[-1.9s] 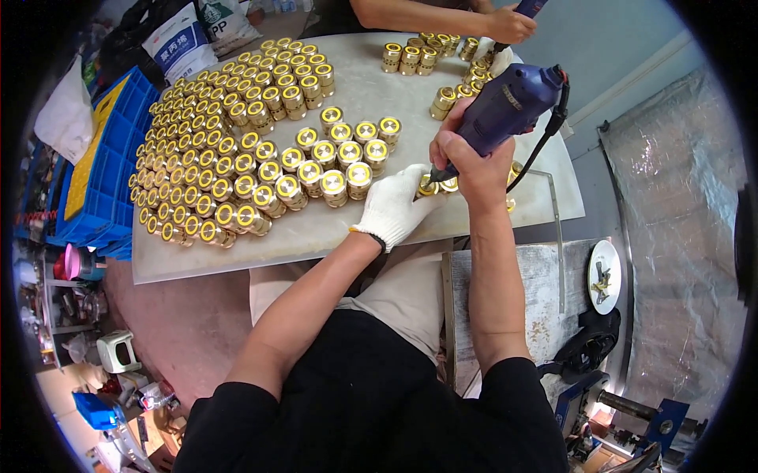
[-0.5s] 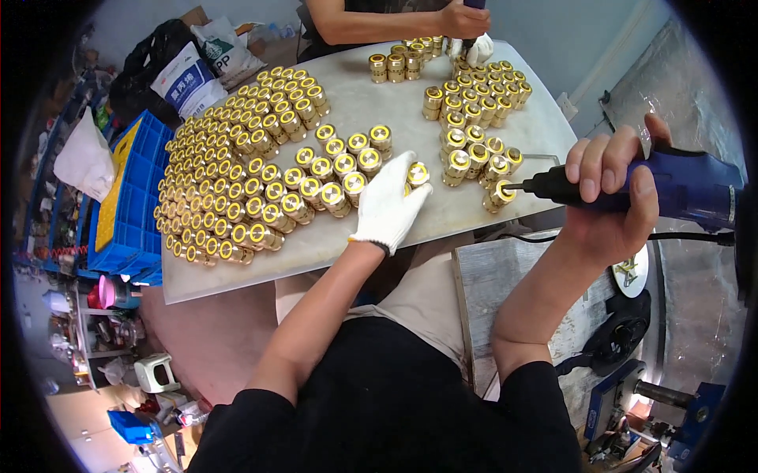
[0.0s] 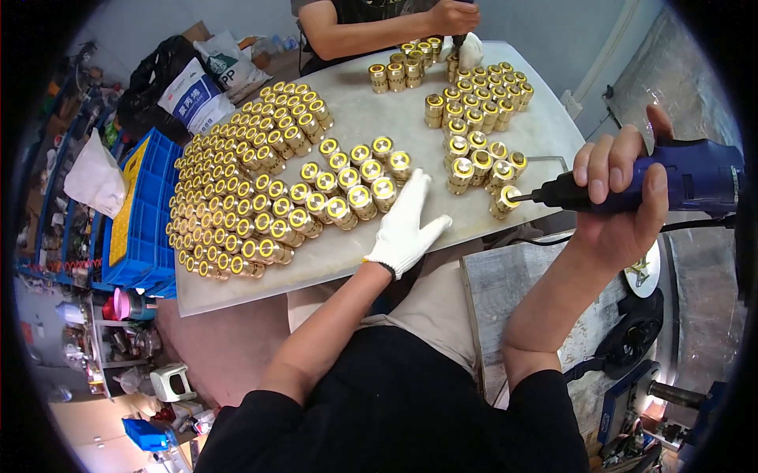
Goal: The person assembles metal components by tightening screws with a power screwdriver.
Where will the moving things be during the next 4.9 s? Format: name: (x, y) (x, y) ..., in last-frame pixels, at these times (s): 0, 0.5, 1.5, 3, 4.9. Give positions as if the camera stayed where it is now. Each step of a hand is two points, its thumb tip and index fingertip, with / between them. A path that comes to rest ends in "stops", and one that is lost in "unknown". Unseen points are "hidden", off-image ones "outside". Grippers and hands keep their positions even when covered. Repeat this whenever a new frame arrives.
purple power screwdriver: (651, 181) (673, 178) (638, 133) (515, 100) (505, 105)
brass cylindrical fitting: (461, 174) (458, 173) (445, 165) hidden (447, 188)
brass cylindrical fitting: (457, 149) (457, 149) (460, 159) (470, 181) (469, 184)
left hand: (448, 225)/(429, 181) (471, 186)/(441, 158) (471, 177)/(454, 152) (479, 193)/(464, 173) (462, 200)/(448, 171)
right hand: (663, 176)/(646, 97) (661, 168)/(646, 102) (606, 123)/(593, 78) (463, 118)/(475, 101) (455, 124)/(458, 91)

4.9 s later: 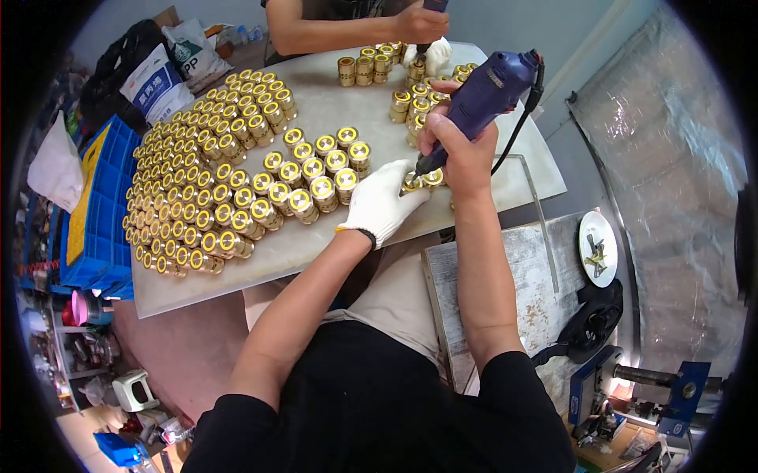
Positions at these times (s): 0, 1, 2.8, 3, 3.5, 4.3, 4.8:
purple power screwdriver: (480, 104) (489, 107) (602, 147) (606, 149) (626, 169) (638, 163) (622, 150)
brass cylindrical fitting: (412, 182) (414, 185) hidden hidden (367, 174) stops
brass cylindrical fitting: (434, 179) (434, 179) (429, 176) (409, 169) (381, 154) stops
brass cylindrical fitting: (449, 166) (449, 166) (449, 166) (449, 166) (449, 166) (445, 190) (457, 192)
left hand: (427, 194)/(413, 165) (429, 193)/(421, 170) (432, 185)/(429, 157) (421, 180)/(415, 149) (425, 199)/(404, 161) (449, 202)/(437, 176) (472, 210)/(459, 184)
right hand: (429, 118)/(434, 87) (433, 126)/(434, 93) (560, 134)/(562, 90) (568, 138)/(569, 94) (598, 157)/(596, 110) (599, 145)/(602, 116) (583, 134)/(584, 109)

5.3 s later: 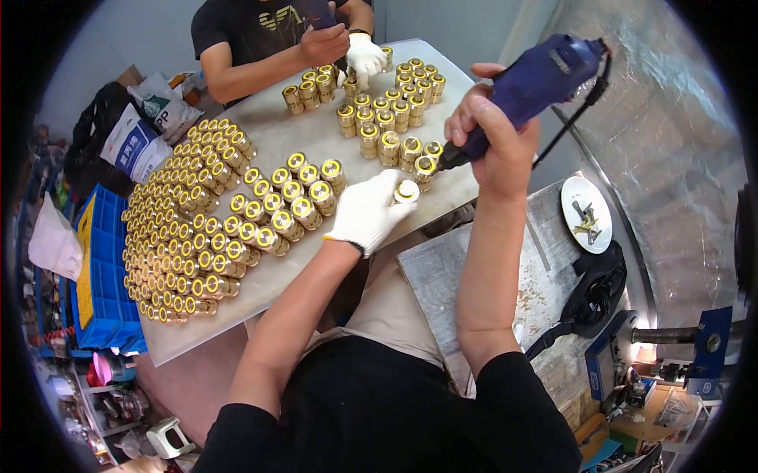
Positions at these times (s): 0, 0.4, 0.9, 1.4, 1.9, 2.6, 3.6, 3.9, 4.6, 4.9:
purple power screwdriver: (531, 92) (434, 95) (439, 97) (432, 98) (413, 102) (423, 107) (411, 107) (410, 108) (407, 113) (390, 116)
brass cylindrical fitting: (406, 193) (383, 196) (387, 195) (389, 195) (389, 194) (385, 193) (384, 202) stops
left hand: (413, 203)/(397, 185) (396, 209)/(384, 186) (398, 205)/(391, 179) (403, 206)/(393, 185) (405, 201)/(387, 190) (403, 199)/(383, 189) (380, 211)/(374, 194) (381, 214)/(373, 193) (383, 221)/(372, 192) (390, 217)/(373, 202)
right hand: (472, 97)/(469, 67) (394, 124)/(387, 98) (401, 130)/(389, 100) (396, 141)/(385, 110) (371, 149)/(371, 121) (373, 146)/(367, 109) (366, 141)/(362, 111) (363, 145)/(358, 116) (362, 159)/(354, 125) (346, 169)/(347, 140)

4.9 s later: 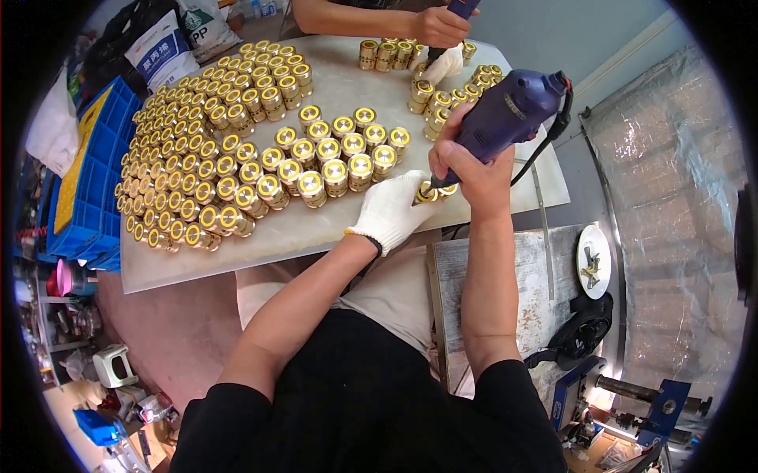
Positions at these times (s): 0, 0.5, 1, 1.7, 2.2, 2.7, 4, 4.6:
purple power screwdriver: (503, 118) (495, 120) (492, 117) (645, 220) (658, 237) (658, 231) (565, 131) (547, 124)
brass cylindrical fitting: (426, 192) (427, 192) (426, 193) (396, 137) stops
brass cylindrical fitting: hidden hidden hidden (474, 152) (474, 152) (474, 152) (450, 185) (454, 179)
left hand: (438, 205)/(423, 184) (437, 203)/(422, 188) (435, 202)/(420, 184) (444, 216)/(440, 172) (442, 151)/(427, 125) (455, 155)/(448, 117) (458, 177)/(451, 154) (458, 193)/(449, 172)
right hand: (440, 147)/(451, 120) (433, 150)/(443, 124) (436, 135)/(447, 118) (631, 211)/(642, 160) (647, 225)/(658, 183) (645, 221)/(652, 179) (528, 119)/(535, 102) (504, 116)/(514, 103)

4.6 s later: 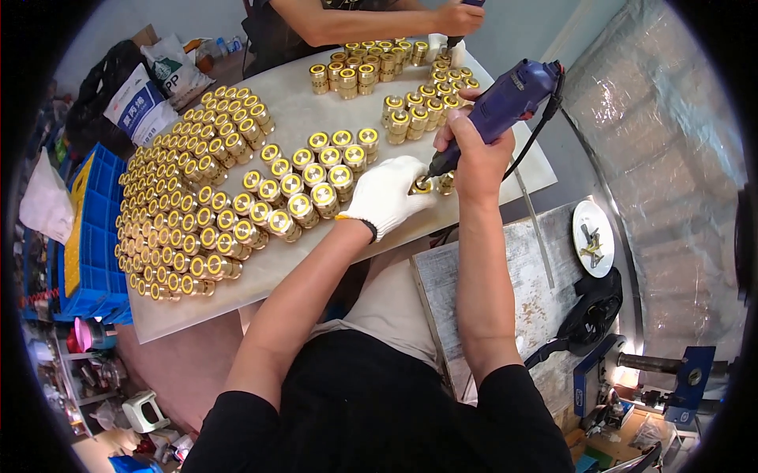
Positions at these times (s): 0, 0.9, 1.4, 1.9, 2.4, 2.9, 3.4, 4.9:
purple power screwdriver: (500, 109) (475, 107) (482, 113) (488, 111) (478, 113) (480, 113) (468, 107) (614, 202)
brass cylindrical fitting: hidden hidden hidden (396, 193) (392, 194) (392, 194) (392, 193) (375, 185)
brass cylindrical fitting: (422, 187) (418, 186) (421, 186) (407, 189) stops
left hand: (430, 200)/(419, 180) (432, 195)/(420, 182) (433, 197)/(424, 180) (419, 202)/(408, 162) (417, 203)/(408, 180) (409, 196)/(408, 179) (417, 203)/(402, 185) (448, 261)/(445, 209)
right hand: (451, 113)/(461, 96) (421, 128)/(433, 108) (432, 132)/(441, 115) (429, 127)/(437, 91) (417, 135)/(421, 101) (422, 136)/(426, 101) (410, 134)/(416, 105) (626, 199)/(634, 134)

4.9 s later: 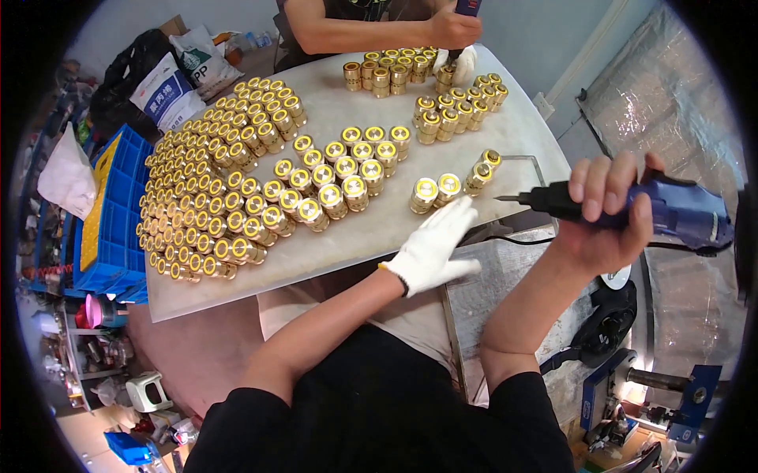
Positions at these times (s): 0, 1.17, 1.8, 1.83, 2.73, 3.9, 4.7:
purple power screwdriver: (634, 207) (657, 197) (563, 127) (560, 125) (534, 120) (520, 119) (517, 121)
brass cylindrical fitting: (489, 162) (483, 170) (454, 195) (454, 196) (457, 189) stops
left hand: (472, 262)/(472, 210) (485, 181)/(480, 152) (464, 187)/(463, 182) (462, 188)/(462, 183) (466, 202)/(459, 184) (465, 198)/(454, 186) (463, 196)/(454, 182)
right hand: (645, 205)/(653, 143) (628, 175)/(634, 141) (513, 124)/(522, 104) (510, 124)/(519, 103) (484, 125)/(493, 105) (471, 132)/(482, 112) (470, 137)/(480, 122)

